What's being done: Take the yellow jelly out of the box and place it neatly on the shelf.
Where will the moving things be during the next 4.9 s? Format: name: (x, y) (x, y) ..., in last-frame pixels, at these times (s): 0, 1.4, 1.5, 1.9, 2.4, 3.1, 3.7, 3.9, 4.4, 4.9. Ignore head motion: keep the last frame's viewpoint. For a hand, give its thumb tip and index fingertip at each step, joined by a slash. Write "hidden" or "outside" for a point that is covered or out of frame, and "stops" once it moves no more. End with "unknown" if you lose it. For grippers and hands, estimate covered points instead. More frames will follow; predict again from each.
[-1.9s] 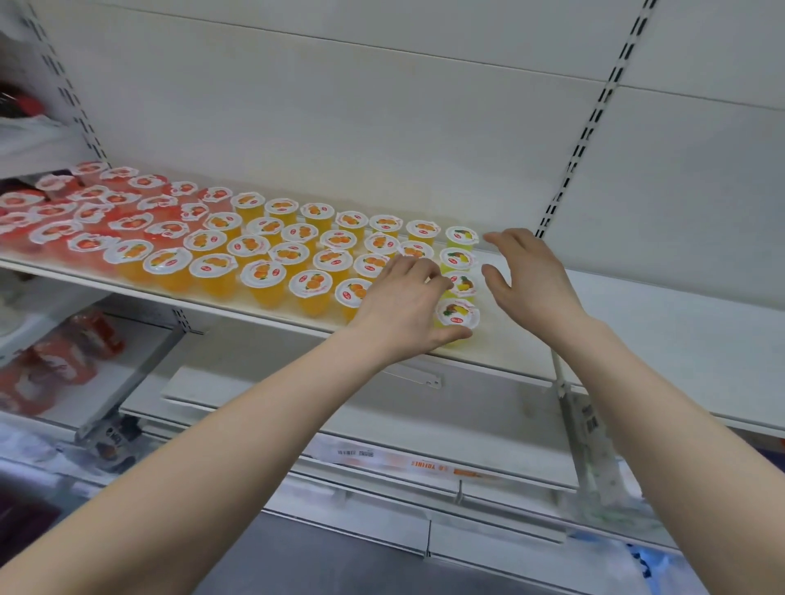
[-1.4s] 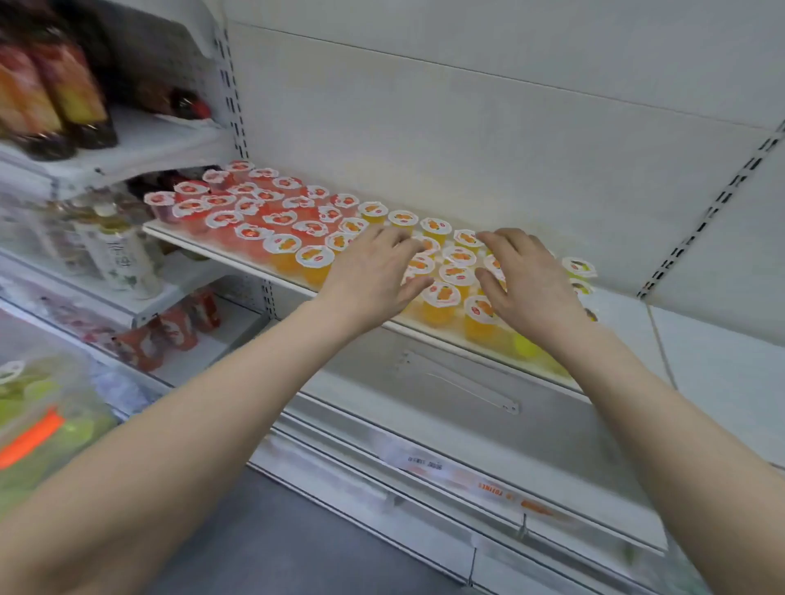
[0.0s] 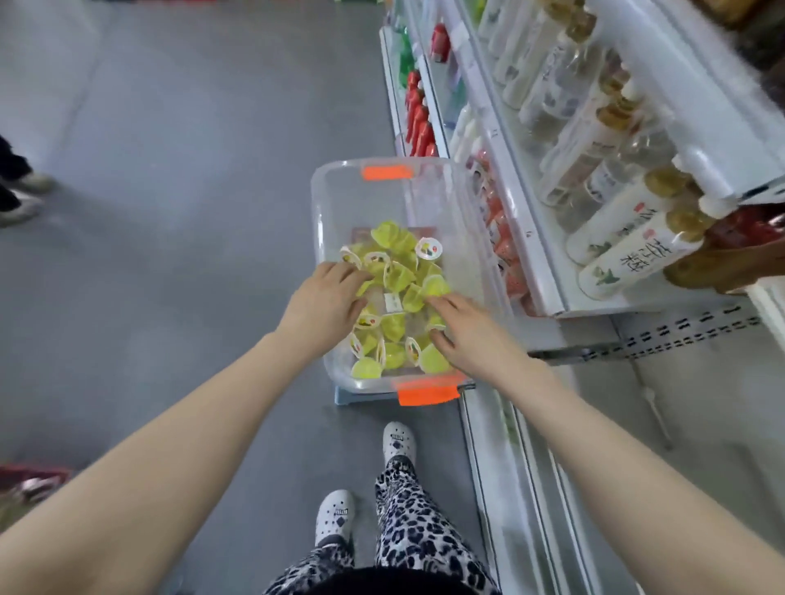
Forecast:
green jelly cup: (428, 250) (436, 207) (437, 205) (436, 206) (434, 213) (463, 220) (773, 520) outside hidden hidden
green jelly cup: hidden hidden hidden hidden (384, 278) (391, 280) (561, 410) (783, 558) hidden hidden
left hand: (361, 304)/(363, 281) (385, 282)/(394, 253) (394, 287)/(398, 254) (393, 299)/(398, 285) (383, 301)/(386, 286) (402, 305)/(388, 264) (557, 451)/(559, 386) outside/(776, 516) unknown
right hand: (436, 332)/(429, 298) (433, 234)/(437, 206) (432, 232)/(437, 205) (430, 232)/(436, 205) (431, 236)/(435, 209) (447, 239)/(466, 203) (685, 485)/(767, 465) outside unknown

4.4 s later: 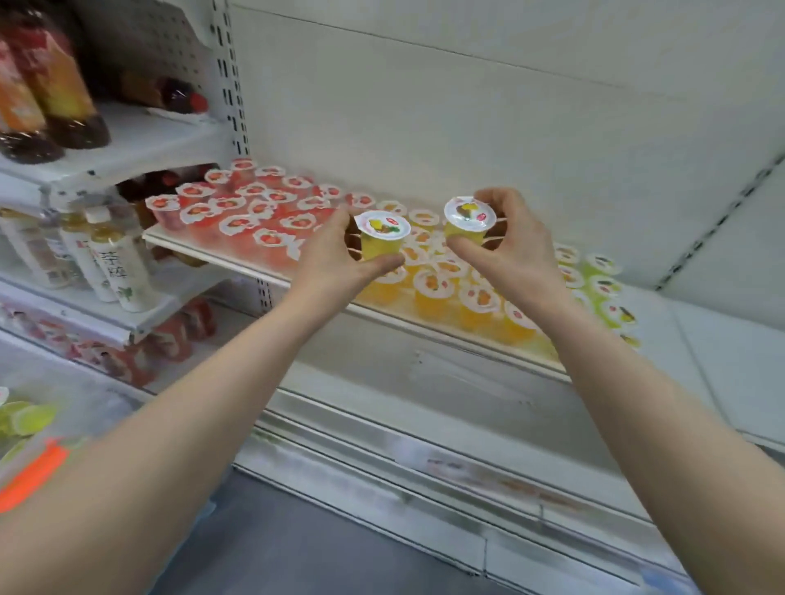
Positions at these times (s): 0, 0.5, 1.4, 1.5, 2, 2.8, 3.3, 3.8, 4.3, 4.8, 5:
green jelly cup: (470, 218) (691, 260) (643, 276) stops
green jelly cup: (381, 232) (566, 230) (602, 235) (619, 238) (678, 262) (657, 301) (650, 304) stops
left hand: (407, 261)/(375, 227) (582, 257)/(561, 216) (616, 258)/(594, 221) (633, 260)/(611, 225) (686, 287)/(666, 243) (577, 282)/(609, 284) (580, 266)/(591, 248) (307, 241)/(305, 221) outside outside outside
right hand: (450, 239)/(471, 203) (671, 272)/(698, 239) (650, 289)/(665, 256) (676, 270)/(682, 240) (687, 263)/(687, 244) (643, 304)/(655, 297) (644, 277)/(648, 260) (388, 239)/(395, 209) (28, 351)/(32, 319) outside outside

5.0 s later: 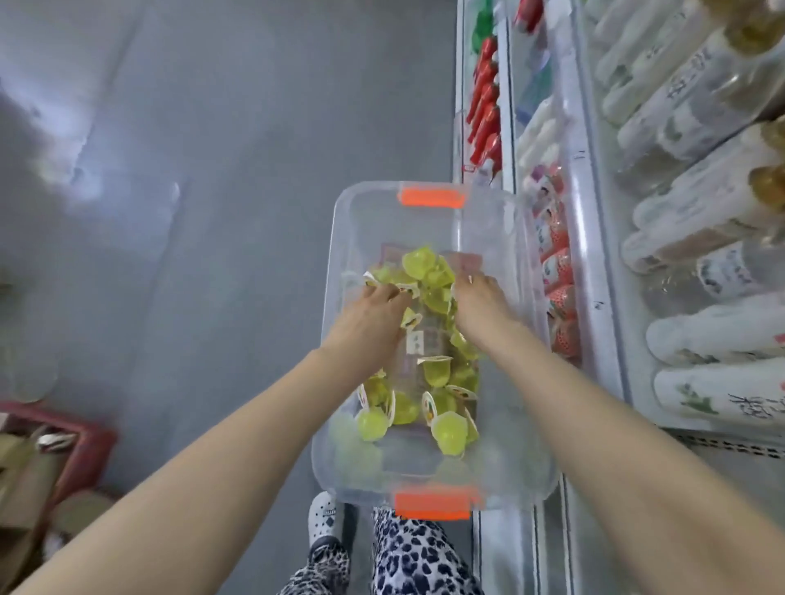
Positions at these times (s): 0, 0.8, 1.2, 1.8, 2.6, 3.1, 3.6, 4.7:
green jelly cup: hidden (463, 282) (456, 293) (577, 530) hidden hidden hidden hidden
green jelly cup: hidden (428, 270) (417, 273) (449, 427) hidden hidden hidden hidden
left hand: (393, 325)/(404, 295) (428, 280)/(422, 253) (421, 286)/(412, 257) (452, 476)/(459, 400) unknown
right hand: (475, 308)/(466, 267) (471, 303)/(470, 278) (447, 315)/(464, 280) (543, 556)/(590, 505) unknown

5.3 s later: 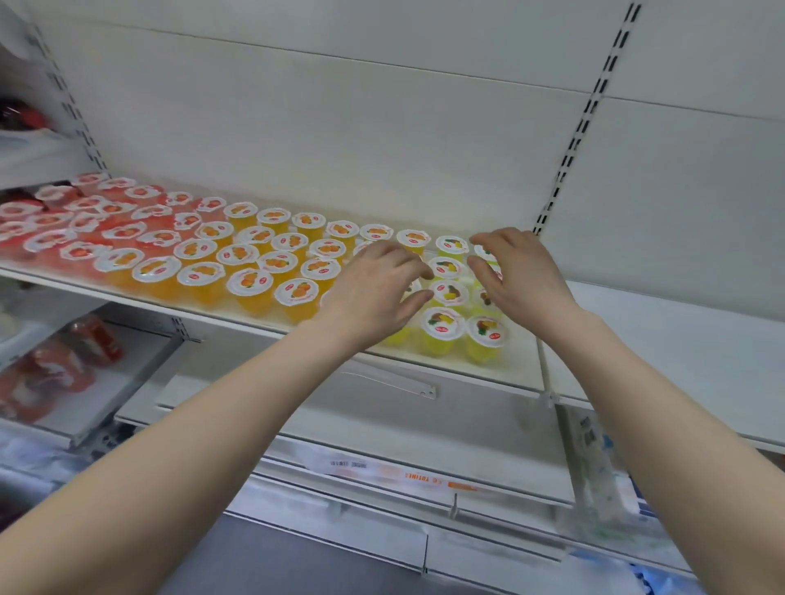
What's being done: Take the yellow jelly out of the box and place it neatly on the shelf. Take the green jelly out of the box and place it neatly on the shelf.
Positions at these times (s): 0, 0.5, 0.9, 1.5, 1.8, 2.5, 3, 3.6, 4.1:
left hand: (431, 291)/(422, 280) (153, 278)/(155, 258) outside outside outside outside outside outside outside
right hand: (475, 259)/(474, 243) (238, 262)/(254, 236) outside outside outside outside outside outside outside

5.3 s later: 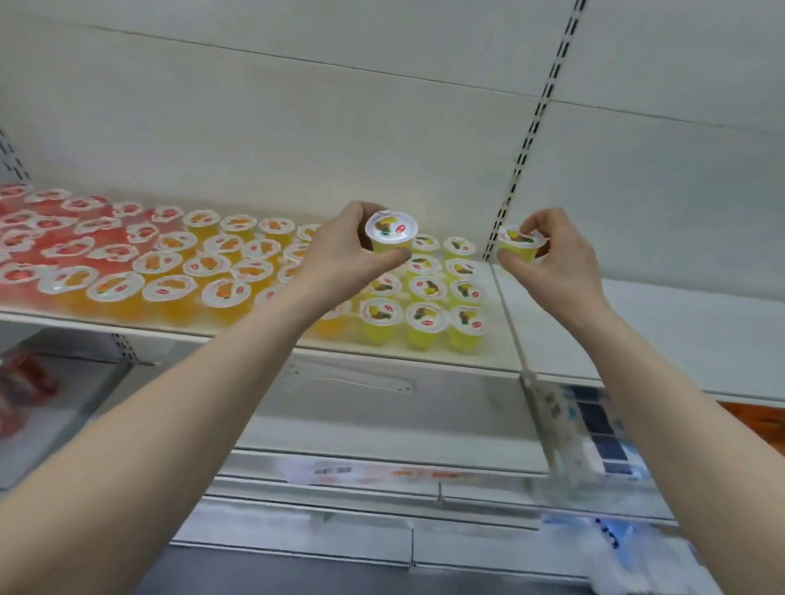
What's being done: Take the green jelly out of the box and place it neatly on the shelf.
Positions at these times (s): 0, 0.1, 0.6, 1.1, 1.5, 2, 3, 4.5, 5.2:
green jelly cup: (520, 243) (533, 252) (494, 260) stops
green jelly cup: (391, 232) (413, 226) (435, 219) (487, 225) (508, 270) (506, 274) hidden hidden hidden
left hand: (411, 251)/(390, 217) (430, 244)/(409, 210) (447, 236)/(427, 209) (495, 244)/(482, 213) (510, 286)/(495, 258) (512, 289)/(493, 257) (82, 288)/(72, 255) outside outside
right hand: (504, 253)/(523, 233) (518, 260)/(535, 243) (486, 269)/(495, 255) (516, 267)/(506, 240) (552, 260)/(534, 231) (544, 251)/(528, 222) (194, 266)/(195, 227) outside outside

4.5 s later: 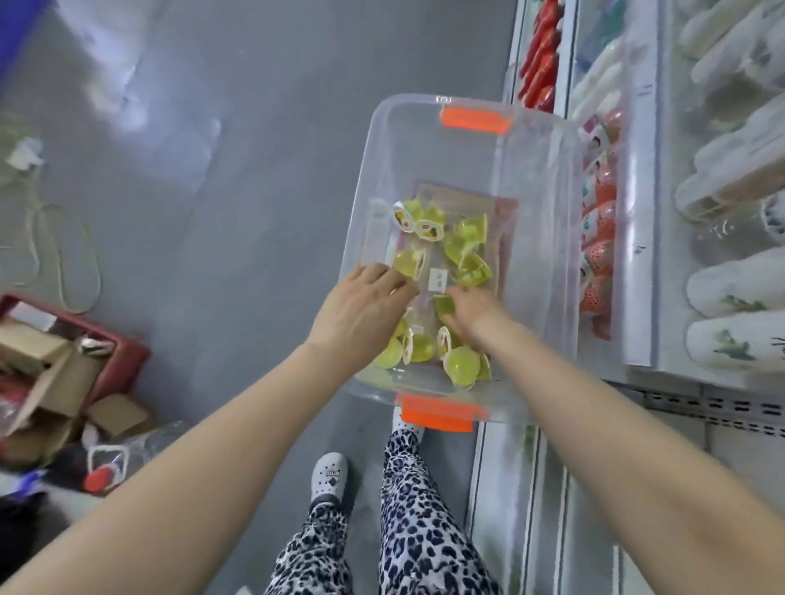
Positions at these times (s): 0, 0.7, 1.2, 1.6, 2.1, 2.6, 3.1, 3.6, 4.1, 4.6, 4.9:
green jelly cup: (445, 305) (508, 229) (509, 228) (527, 256) outside hidden hidden hidden hidden hidden hidden
green jelly cup: (408, 263) hidden hidden (444, 277) (470, 466) hidden hidden hidden hidden hidden hidden
left hand: (390, 315)/(406, 295) (419, 281)/(430, 256) (423, 285)/(417, 250) (453, 295)/(443, 248) (475, 501)/(486, 421) unknown
right hand: (443, 314)/(450, 295) (504, 257)/(511, 220) (501, 254)/(511, 223) (511, 273)/(529, 237) outside/(684, 583) unknown

